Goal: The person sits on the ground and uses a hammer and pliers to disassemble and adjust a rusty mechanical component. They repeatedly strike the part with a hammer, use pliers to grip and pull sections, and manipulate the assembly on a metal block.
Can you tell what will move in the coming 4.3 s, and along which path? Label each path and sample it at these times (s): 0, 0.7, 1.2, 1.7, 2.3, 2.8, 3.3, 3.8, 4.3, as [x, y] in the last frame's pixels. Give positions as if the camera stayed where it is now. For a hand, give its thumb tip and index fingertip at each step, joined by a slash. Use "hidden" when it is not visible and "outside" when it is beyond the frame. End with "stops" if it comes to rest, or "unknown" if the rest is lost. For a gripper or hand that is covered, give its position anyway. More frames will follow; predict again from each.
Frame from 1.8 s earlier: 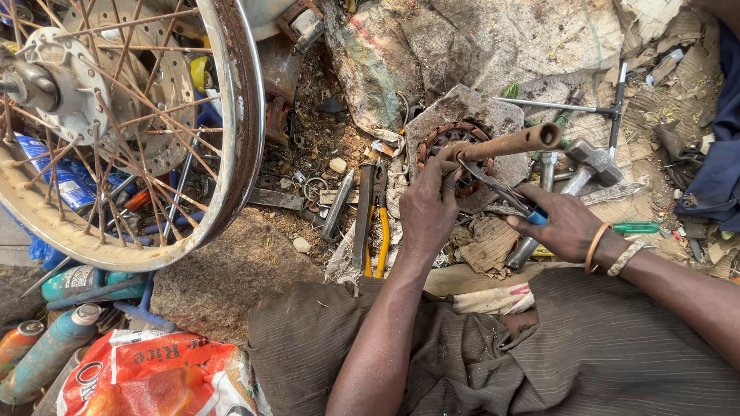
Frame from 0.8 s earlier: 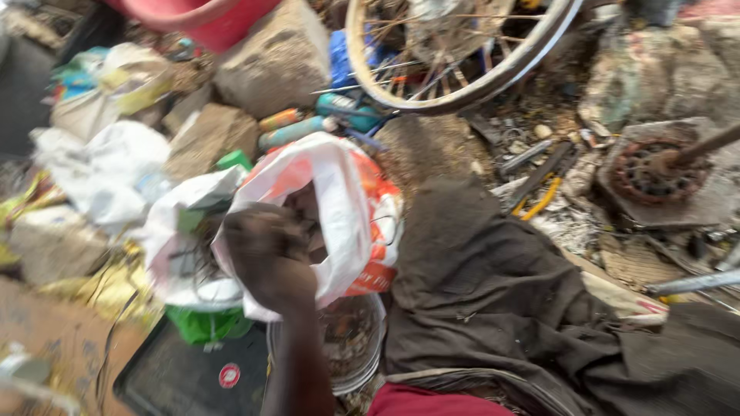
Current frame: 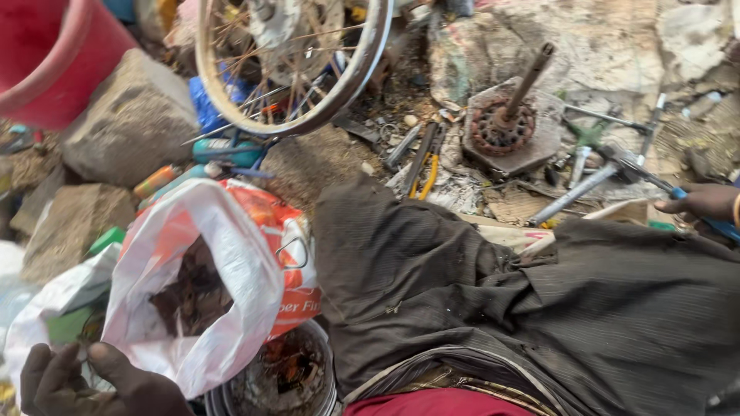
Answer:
rusty motor stator on a long shaft: [509, 118] [513, 114] [496, 108] [487, 122] [498, 119] [511, 120] [508, 119] [516, 111] [523, 111]
blue-handled pliers: [661, 185] [670, 212] [670, 227] stops
left hand: [107, 351]/[82, 349] [520, 102]/[518, 77] [477, 71]/[476, 70] [454, 61]/[458, 61] [434, 82]/[440, 90] [476, 86]/[483, 81] [492, 92]/[488, 99] [511, 101]/[513, 104] [512, 125]/[515, 117]
right hand: [643, 206]/[669, 206] [646, 202]/[672, 182] [539, 160]/[554, 130] [517, 140]/[528, 137] [512, 140]/[555, 125] [545, 129]/[557, 122] [551, 121]/[556, 116] [524, 116]/[530, 101] [523, 115]/[530, 98]

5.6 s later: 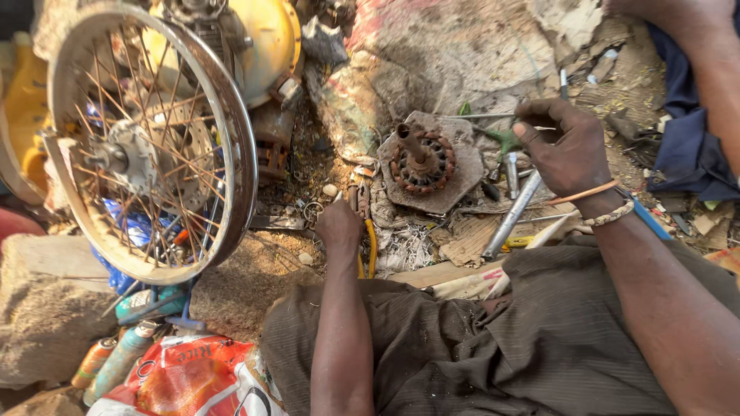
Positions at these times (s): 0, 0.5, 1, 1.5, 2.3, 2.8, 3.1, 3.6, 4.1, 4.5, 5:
rusty motor stator on a long shaft: [419, 157] [419, 157] [419, 157] [419, 157] [403, 182] [403, 190] [398, 199] stops
dark flat steel bar: [353, 201] [333, 219] [364, 213] [347, 227] stops
left hand: [346, 205]/[346, 215] [321, 209]/[318, 205] [349, 188]/[339, 186] [365, 193]/[339, 176] [307, 181]/[316, 213] [302, 202]/[310, 227] [285, 210]/[298, 233] [291, 210]/[299, 230] [298, 202]/[305, 223] [289, 202]/[300, 222] [290, 209]/[303, 214]
right hand: [517, 129]/[521, 112] [543, 124]/[547, 115] [543, 121]/[544, 113] [553, 109]/[551, 101] [542, 119]/[542, 110] [445, 176]/[462, 154] [421, 218]/[436, 175] [426, 229]/[445, 171] [427, 221]/[437, 171] [417, 216]/[436, 172] [418, 218]/[441, 172]

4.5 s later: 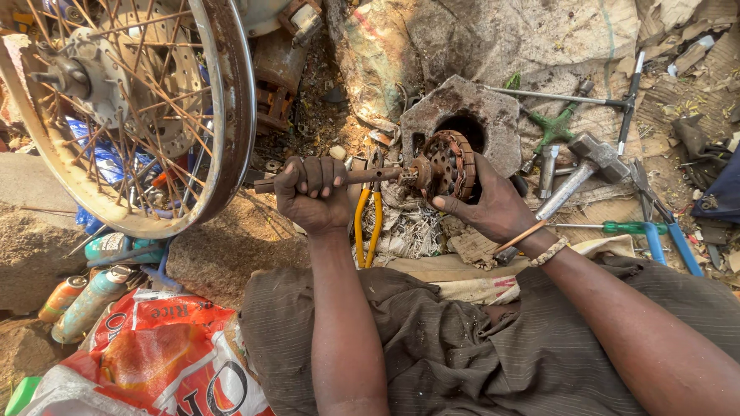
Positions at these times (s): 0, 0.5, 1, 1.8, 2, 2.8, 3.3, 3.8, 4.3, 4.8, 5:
rusty motor stator on a long shaft: [421, 172] [416, 173] [456, 150] [467, 150] [468, 150] [475, 137] [468, 133] [463, 135] [434, 146] stops
left hand: [290, 168]/[300, 192] [289, 170]/[304, 179] [333, 147]/[358, 158] [360, 140]/[346, 139] [452, 179]/[434, 151] [446, 162]/[438, 146] [438, 157]/[432, 151] [434, 155]/[427, 150] [411, 171]/[404, 166] [403, 179]/[393, 161] [401, 195]/[387, 167]
right hand: [434, 205]/[463, 154] [434, 205]/[468, 153] [484, 174]/[494, 137] [481, 169]/[506, 123] [484, 177]/[510, 124] [494, 141]/[522, 106] [494, 140]/[516, 115] [486, 147]/[505, 120] [475, 153]/[478, 134] [481, 158]/[496, 110] [567, 120]/[586, 98]

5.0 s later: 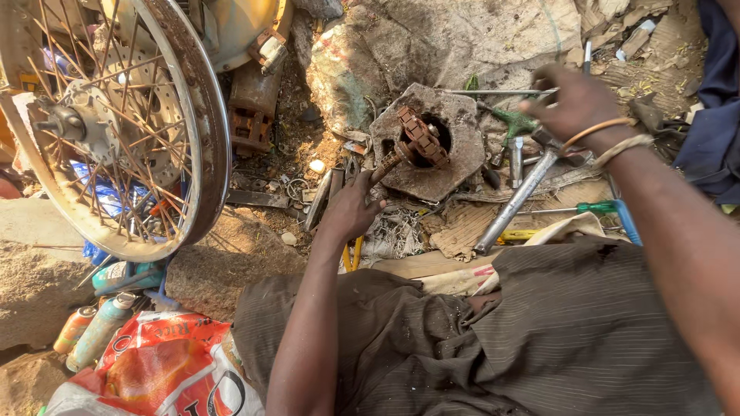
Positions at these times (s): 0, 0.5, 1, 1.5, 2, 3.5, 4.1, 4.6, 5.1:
rusty motor stator on a long shaft: [406, 150] [413, 156] [420, 151] [421, 142] [421, 143] [438, 142] [426, 134] [429, 134] [437, 139]
T-handle socket wrench with black grip: [520, 92] [540, 94] [568, 57] [391, 195] [371, 185] [371, 177] [341, 184] [314, 195] [337, 189]
left hand: [382, 200]/[366, 175] [393, 180]/[385, 172] [392, 186]/[391, 161] [396, 176]/[384, 144] [400, 170]/[413, 159] [416, 173]/[413, 166] [404, 174]/[406, 158] [398, 187]/[406, 157] [418, 175]/[420, 164]
right hand: [525, 112]/[542, 90] [564, 113]/[603, 101] [612, 14]/[603, 11] [457, 189]/[481, 177] [425, 179]/[442, 165] [419, 196]/[421, 156] [358, 171]/[397, 109] [366, 170]/[345, 179] [386, 170]/[378, 170]

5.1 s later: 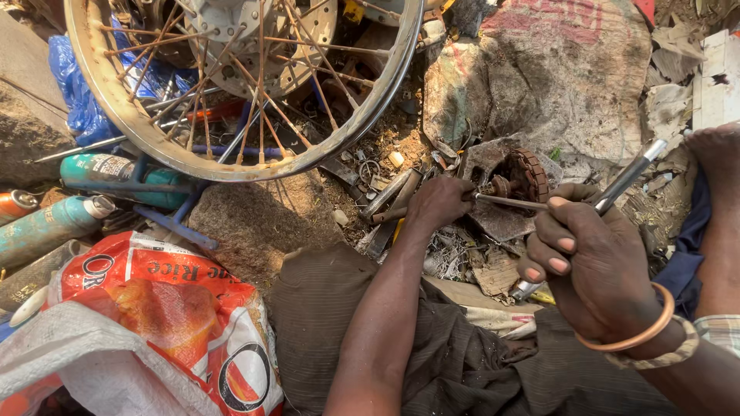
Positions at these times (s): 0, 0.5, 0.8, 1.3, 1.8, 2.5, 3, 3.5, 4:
T-handle socket wrench with black grip: [541, 206] [536, 173] [525, 183] [527, 169] [508, 145] [522, 160] [501, 153] [533, 172] [549, 154]
right hand: [560, 205]/[554, 202] [561, 181]/[561, 162] [552, 185]/[587, 178] [551, 154]/[547, 156] [495, 173]/[502, 154] [532, 171]/[528, 125] [533, 176]/[532, 196] [546, 186]/[573, 103] [549, 124]/[584, 112]

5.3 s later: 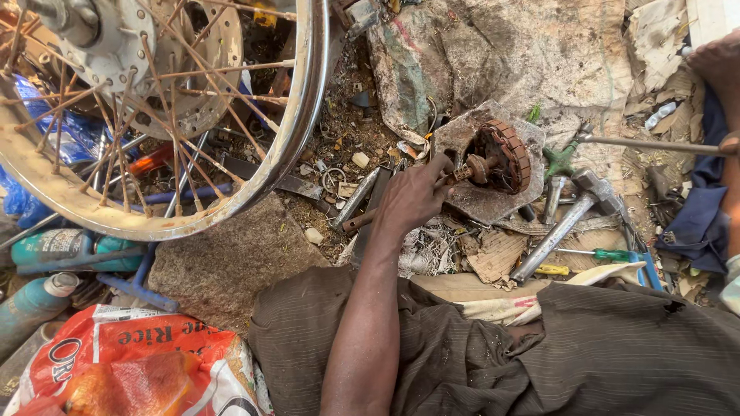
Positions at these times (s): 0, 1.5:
rusty motor stator on a long shaft: [480, 168] [498, 173]
T-handle socket wrench with black grip: [671, 146] [647, 143]
right hand: [681, 38]/[699, 20] [550, 156]/[551, 142]

